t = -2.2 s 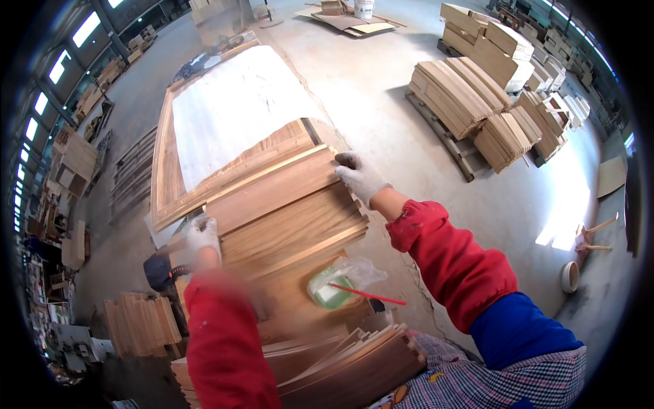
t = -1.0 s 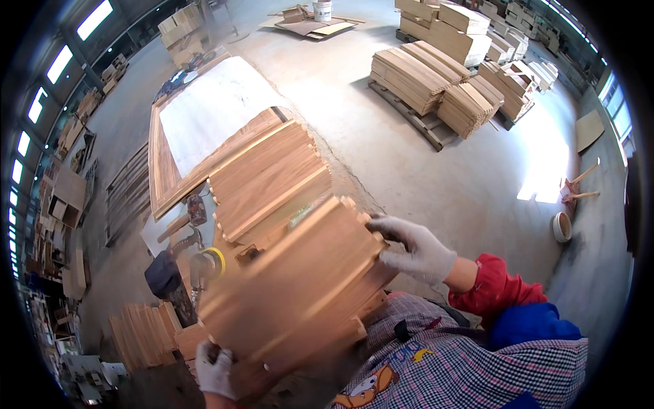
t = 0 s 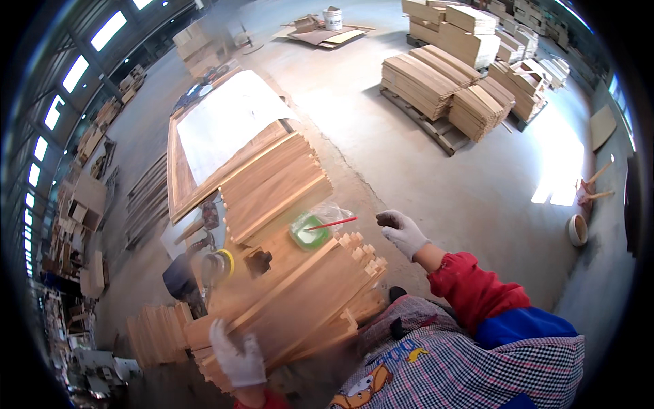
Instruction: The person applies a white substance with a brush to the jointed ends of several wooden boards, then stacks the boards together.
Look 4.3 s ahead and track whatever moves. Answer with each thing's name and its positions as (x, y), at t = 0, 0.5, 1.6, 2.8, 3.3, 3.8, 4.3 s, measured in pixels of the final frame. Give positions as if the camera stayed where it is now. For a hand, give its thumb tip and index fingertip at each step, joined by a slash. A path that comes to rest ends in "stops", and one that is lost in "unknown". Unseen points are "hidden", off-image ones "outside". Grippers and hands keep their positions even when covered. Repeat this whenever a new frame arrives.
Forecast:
red-handled glue brush: (330, 224) (329, 227) (348, 205) (418, 207) (415, 215) (414, 212) (416, 209)
left hand: (246, 338)/(222, 320) (278, 307)/(265, 294) (276, 308)/(267, 298) (265, 305)/(259, 300) (267, 299)/(259, 294) stops
right hand: (383, 231)/(378, 216) (324, 239)/(316, 230) (338, 208)/(335, 215) (408, 210)/(398, 218) (393, 220)/(387, 226) stops

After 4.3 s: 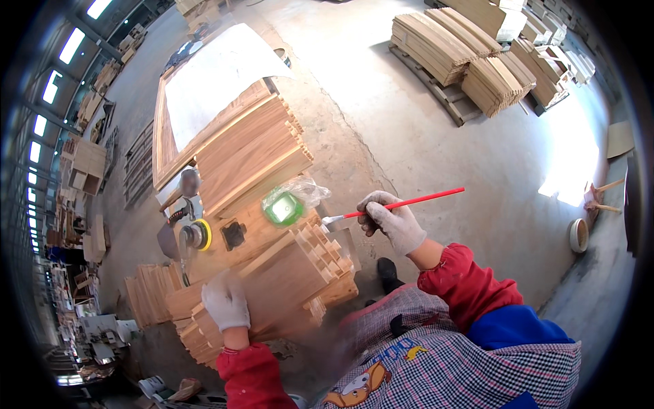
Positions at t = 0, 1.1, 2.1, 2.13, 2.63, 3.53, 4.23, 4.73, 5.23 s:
red-handled glue brush: (394, 206) (403, 218) (407, 230) (406, 231) (405, 224) (416, 232) (415, 229) (401, 219) (390, 209)
right hand: (369, 207)/(363, 211) (376, 220)/(370, 225) (378, 232)/(373, 236) (379, 231)/(373, 235) (380, 224)/(374, 229) (382, 238)/(377, 244) (387, 233)/(380, 237) (373, 220)/(367, 225) (358, 215)/(354, 219)

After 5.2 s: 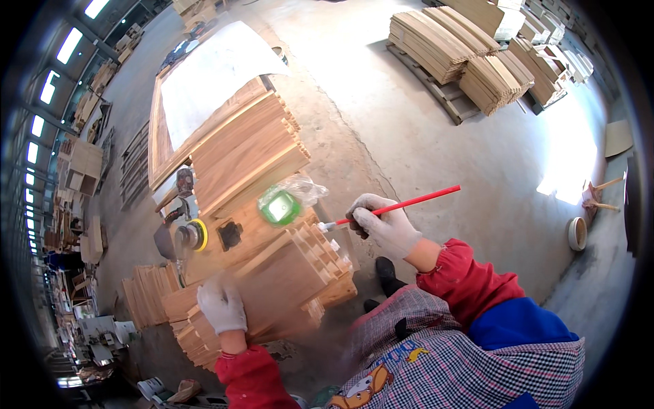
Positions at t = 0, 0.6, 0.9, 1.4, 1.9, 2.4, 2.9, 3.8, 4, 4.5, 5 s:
stack of dovetailed wooden boards: (273, 283) (272, 283) (272, 284) (275, 280) (280, 276) stops
red-handled glue brush: (390, 208) (400, 222) (362, 271) (357, 263) (398, 233) (404, 227) (403, 229) (399, 220) (404, 216) (411, 216) (412, 232)
left hand: (229, 283)/(223, 273) (227, 280)/(224, 273) (229, 277)/(224, 271) (225, 264)/(228, 268) (235, 261)/(236, 268) stops
right hand: (357, 213)/(353, 218) (371, 221)/(362, 220) (351, 272)/(345, 258) (352, 264)/(345, 256) (372, 227)/(355, 213) (367, 224)/(357, 219) (365, 224)/(356, 221) (366, 216)/(356, 213) (370, 216)/(359, 215) (372, 220)/(361, 219) (375, 233)/(367, 231)

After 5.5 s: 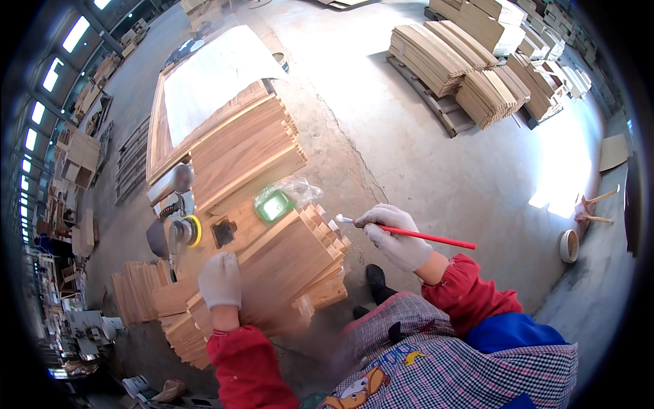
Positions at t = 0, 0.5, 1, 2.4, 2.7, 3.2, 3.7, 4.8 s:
red-handled glue brush: (405, 233) (413, 230) (417, 249) (357, 263) (344, 273) (382, 243) (388, 227) (377, 217)
left hand: (228, 256)/(230, 259) (228, 257)/(229, 258) (227, 256)/(229, 258) (227, 257)/(230, 262) (220, 266)/(221, 272) (234, 261)/(236, 266) stops
right hand: (373, 229)/(363, 227) (380, 232)/(369, 230) (383, 250)/(374, 249) (345, 267)/(336, 247) (333, 275)/(324, 258) (354, 245)/(341, 218) (348, 224)/(337, 220) (338, 212)/(330, 213)

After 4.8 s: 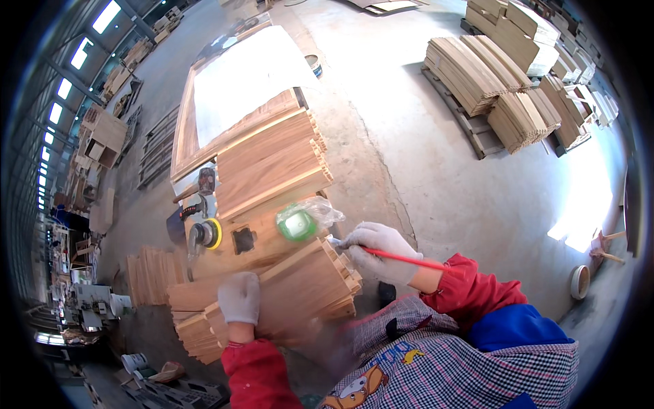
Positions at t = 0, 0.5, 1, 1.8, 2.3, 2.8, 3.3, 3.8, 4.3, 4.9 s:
red-handled glue brush: (393, 257) (407, 259) (413, 262) (412, 239) (405, 278) (416, 278) (417, 271) (423, 285) (420, 294) (428, 279)
right hand: (357, 248)/(349, 246) (368, 255)/(356, 249) (372, 260)/(360, 255) (366, 241)/(360, 245) (368, 270)/(361, 262) (377, 275)/(368, 271) (380, 270)/(370, 265) (384, 282)/(375, 277) (383, 286)/(374, 283) (389, 277)/(383, 276)

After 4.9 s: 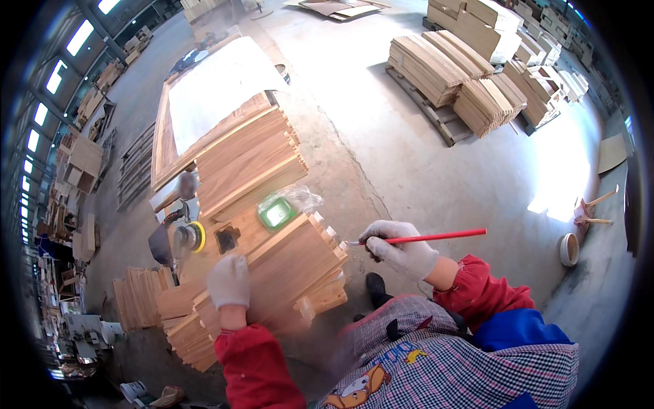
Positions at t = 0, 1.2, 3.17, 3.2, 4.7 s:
red-handled glue brush: (413, 238) (299, 189) (393, 206) stops
right hand: (374, 241)/(368, 243) (286, 204)/(283, 206) (359, 214)/(351, 213) (359, 215)/(350, 213) (354, 208)/(346, 207)

